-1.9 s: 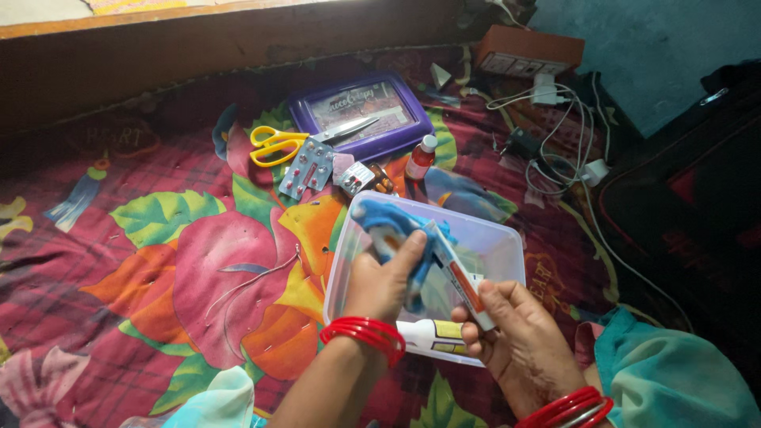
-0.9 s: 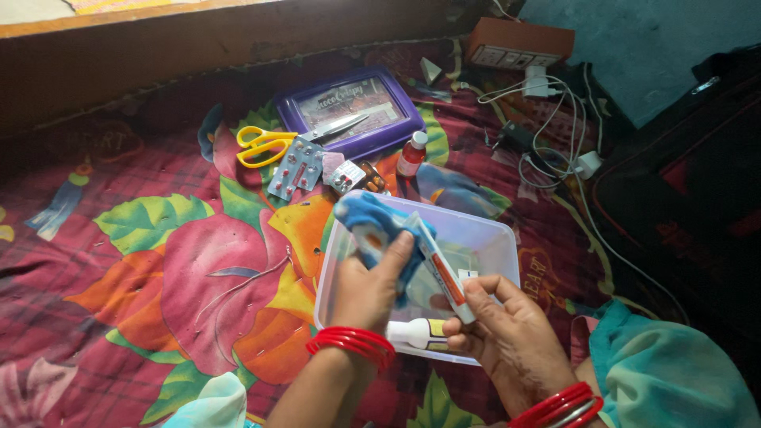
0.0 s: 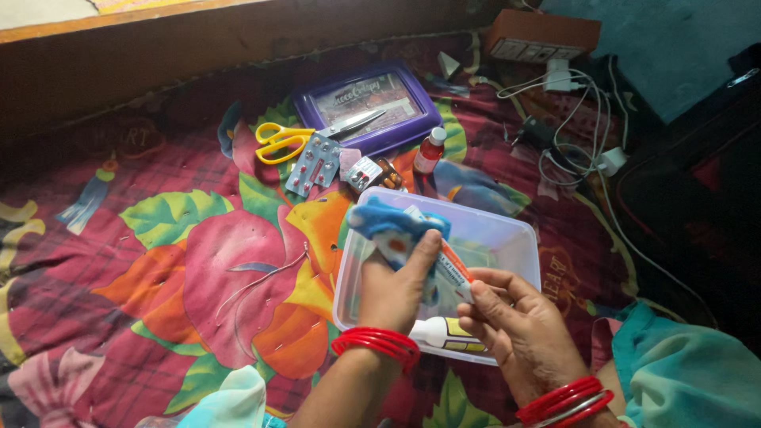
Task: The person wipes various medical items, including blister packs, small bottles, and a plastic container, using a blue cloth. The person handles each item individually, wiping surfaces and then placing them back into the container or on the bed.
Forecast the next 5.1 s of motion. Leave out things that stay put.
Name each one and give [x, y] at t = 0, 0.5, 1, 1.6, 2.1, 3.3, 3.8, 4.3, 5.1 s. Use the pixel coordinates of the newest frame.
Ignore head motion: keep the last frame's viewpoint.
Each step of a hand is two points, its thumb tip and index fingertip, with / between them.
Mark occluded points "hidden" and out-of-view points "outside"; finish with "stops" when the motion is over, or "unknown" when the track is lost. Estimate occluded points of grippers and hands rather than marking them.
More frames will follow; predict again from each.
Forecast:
blue patterned cloth: [396, 232] [394, 240] [433, 243] [431, 252] [433, 256] [413, 233] [424, 226] [374, 220] [446, 259]
white and orange ointment tube: [446, 264] [443, 266] [444, 239] [431, 229] [427, 228] [455, 271] [465, 284] [443, 277] [441, 223]
left hand: [440, 241]/[434, 241] [436, 246]/[428, 246] [452, 256]/[449, 242] [461, 269]/[451, 256] [471, 273]/[464, 264] [442, 245]/[434, 245] [454, 254]/[449, 248] [410, 224]/[414, 235] [478, 274]/[479, 266]
right hand: [484, 289]/[472, 279] [476, 295]/[467, 286] [486, 294]/[478, 282] [481, 289]/[472, 280] [483, 288]/[476, 276] [482, 291]/[471, 290] [489, 280]/[476, 291] [473, 288]/[460, 292] [497, 268]/[481, 268]

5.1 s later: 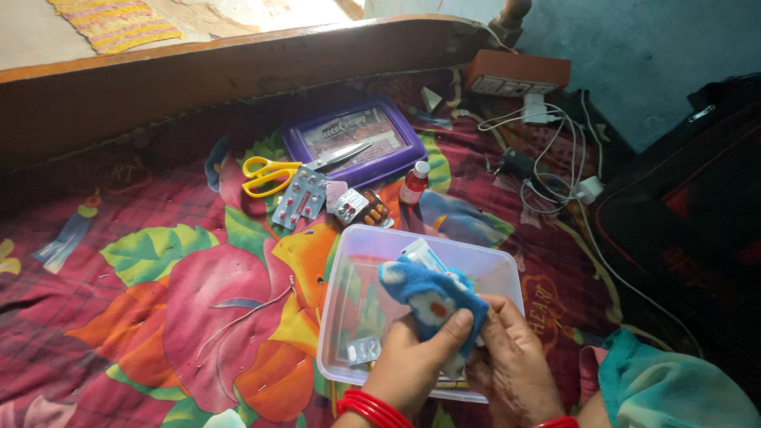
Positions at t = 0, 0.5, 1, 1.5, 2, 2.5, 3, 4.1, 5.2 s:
blue patterned cloth: [433, 297] [418, 293] [421, 290] [349, 268] [398, 287] [397, 284] [398, 278] [411, 294] [400, 284]
white and orange ointment tube: [428, 259] [403, 257] [472, 330] [422, 302] [453, 320] [448, 315] [458, 326] [408, 263] [453, 328]
left hand: [464, 312]/[466, 303] [448, 308]/[445, 301] [450, 310]/[447, 299] [399, 281]/[397, 277] [432, 297]/[428, 291] [428, 295]/[425, 294] [423, 284]/[434, 278] [443, 304]/[441, 302] [435, 295]/[436, 293]
right hand: [483, 304]/[468, 303] [482, 319]/[471, 307] [488, 319]/[471, 325] [462, 345]/[453, 319] [456, 332]/[454, 318] [456, 330]/[457, 321] [484, 322]/[455, 344] [472, 331]/[459, 319] [470, 323]/[456, 317]

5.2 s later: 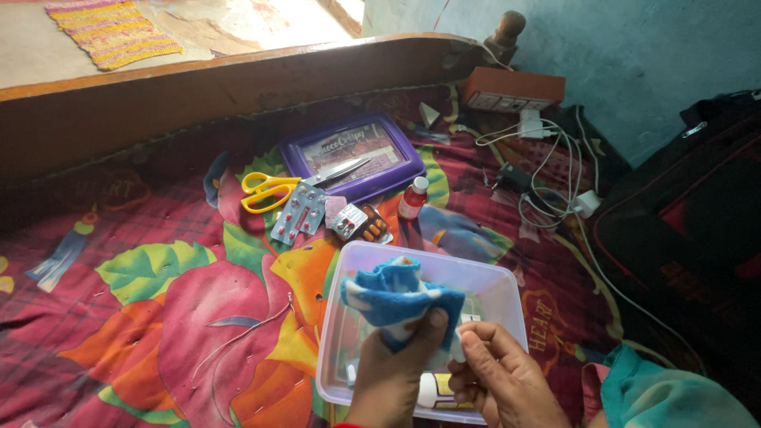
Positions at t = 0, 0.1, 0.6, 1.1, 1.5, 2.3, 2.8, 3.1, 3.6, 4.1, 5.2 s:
blue patterned cloth: [400, 300] [395, 294] [362, 288] [358, 286] [361, 282] [363, 286] [342, 279] [412, 309] [415, 305] [363, 281] [372, 282]
white and orange ointment tube: [453, 342] [444, 339] [430, 331] [437, 328] [440, 317] [436, 326] [424, 320] [426, 320] [427, 320] [429, 319] [435, 321]
left hand: [434, 310]/[436, 308] [428, 309]/[432, 310] [399, 295]/[405, 300] [400, 287]/[402, 296] [401, 293]/[405, 300] [395, 292]/[403, 303] [374, 278]/[382, 291] [448, 322]/[447, 317] [447, 322]/[446, 321] [403, 294]/[405, 299] [407, 298]/[410, 307]
right hand: [470, 337]/[456, 331] [468, 343]/[460, 332] [456, 355]/[448, 344] [463, 364]/[460, 343] [462, 351]/[463, 340] [452, 353]/[455, 346] [452, 357]/[450, 342] [468, 338]/[455, 339] [476, 331]/[454, 332] [456, 346]/[450, 340] [453, 348]/[453, 343]

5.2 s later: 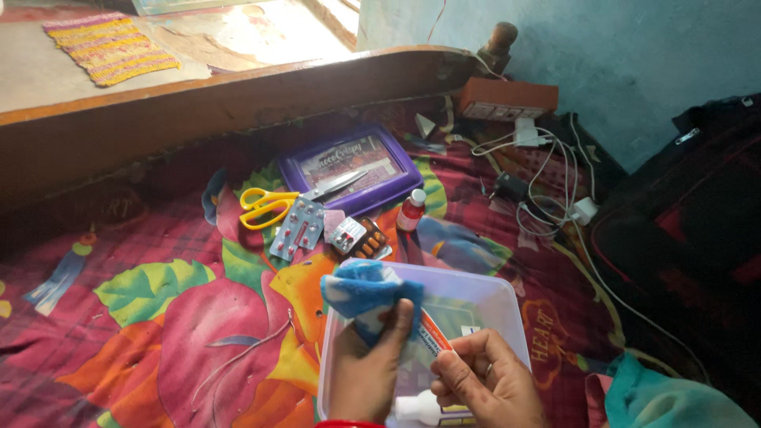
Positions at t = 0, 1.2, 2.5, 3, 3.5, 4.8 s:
blue patterned cloth: [369, 296] [329, 289] [455, 328] [393, 310] [375, 309] [350, 291]
white and orange ointment tube: [433, 335] [337, 229] stops
white bottle with yellow and purple label: [435, 410] [421, 394] [466, 306] [426, 304] [424, 337] [397, 364]
left hand: [404, 313]/[407, 321] [320, 304]/[334, 273] [452, 362]/[429, 309] [400, 313]/[398, 291] [359, 303]/[392, 305] [371, 283]/[370, 286]
right hand: [452, 361]/[452, 356] [437, 396]/[427, 382] [482, 318]/[453, 311] [459, 316]/[438, 299] [461, 317]/[427, 316] [434, 348]/[402, 355]

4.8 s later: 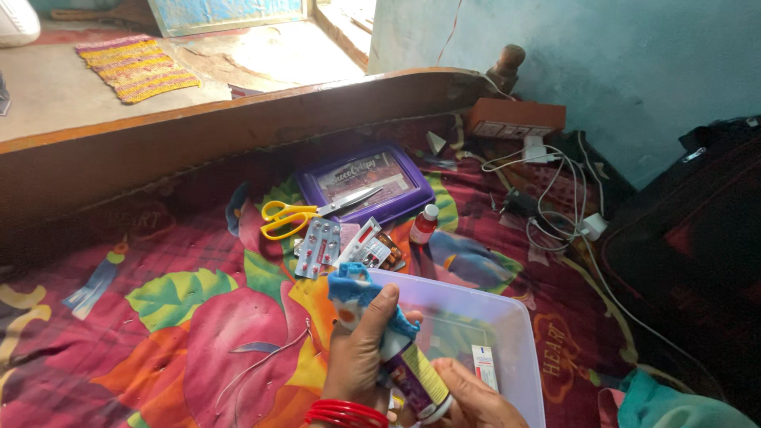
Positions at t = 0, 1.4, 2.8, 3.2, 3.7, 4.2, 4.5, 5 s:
blue patterned cloth: [366, 303] [503, 355] [424, 304] [423, 313] [458, 330] [441, 325] [432, 315] [447, 331]
white bottle with yellow and purple label: [413, 374] [492, 318] [453, 374] [457, 354] [500, 325] [490, 341] [493, 342] [469, 354]
left hand: [387, 295]/[385, 299] [472, 385]/[476, 318] [432, 331]/[434, 310] [438, 343]/[445, 342] [460, 376]/[455, 329] [463, 366]/[460, 336] [441, 362]/[438, 321] [438, 355]/[435, 301]
right hand: [447, 360]/[416, 367] [505, 359]/[481, 337] [438, 393]/[440, 352] [465, 359]/[453, 343] [504, 332]/[483, 322] [508, 328]/[478, 331] [521, 335]/[494, 319] [479, 358]/[464, 337]

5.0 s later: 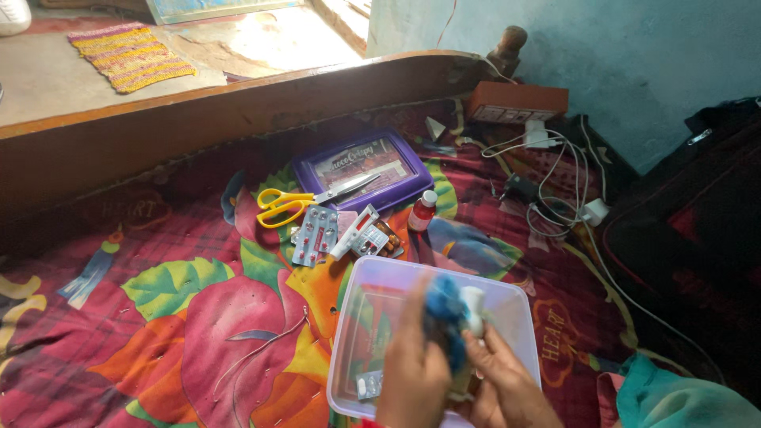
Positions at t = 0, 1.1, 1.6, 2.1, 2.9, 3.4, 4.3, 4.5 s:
blue patterned cloth: [445, 316] [467, 353] [488, 376] [484, 372] [454, 333] [457, 331] [415, 350] [420, 339]
white bottle with yellow and purple label: [467, 339] [475, 324] [476, 327] [481, 324] [460, 360] [467, 368] [462, 328] [468, 320]
left hand: [435, 340]/[433, 286] [443, 372]/[458, 321] [456, 400]/[479, 360] [453, 388]/[480, 353] [431, 366]/[452, 327] [431, 364]/[454, 322] [405, 361]/[406, 325] [404, 355]/[405, 321]
right hand: [477, 343]/[463, 322] [492, 317]/[466, 313] [500, 320]/[470, 318] [505, 313]/[469, 317] [486, 330]/[457, 342] [489, 322]/[448, 335] [454, 328]/[466, 297] [455, 324]/[470, 299]

